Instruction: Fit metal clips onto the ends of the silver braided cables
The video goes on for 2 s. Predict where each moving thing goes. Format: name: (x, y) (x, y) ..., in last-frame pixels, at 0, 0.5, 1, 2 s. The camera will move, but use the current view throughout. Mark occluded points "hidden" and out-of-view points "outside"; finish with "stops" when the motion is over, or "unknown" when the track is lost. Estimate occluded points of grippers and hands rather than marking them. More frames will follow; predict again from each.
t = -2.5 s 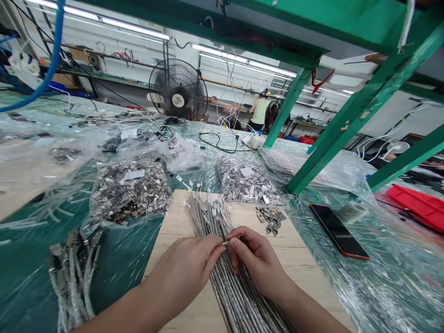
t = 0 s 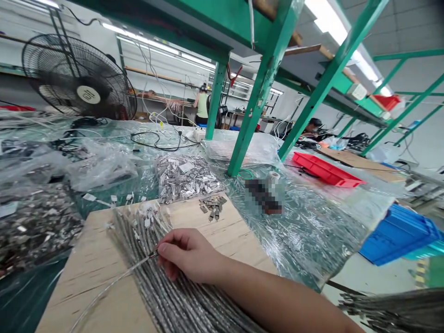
silver braided cable: (114, 281) (131, 271) (123, 272) (128, 275)

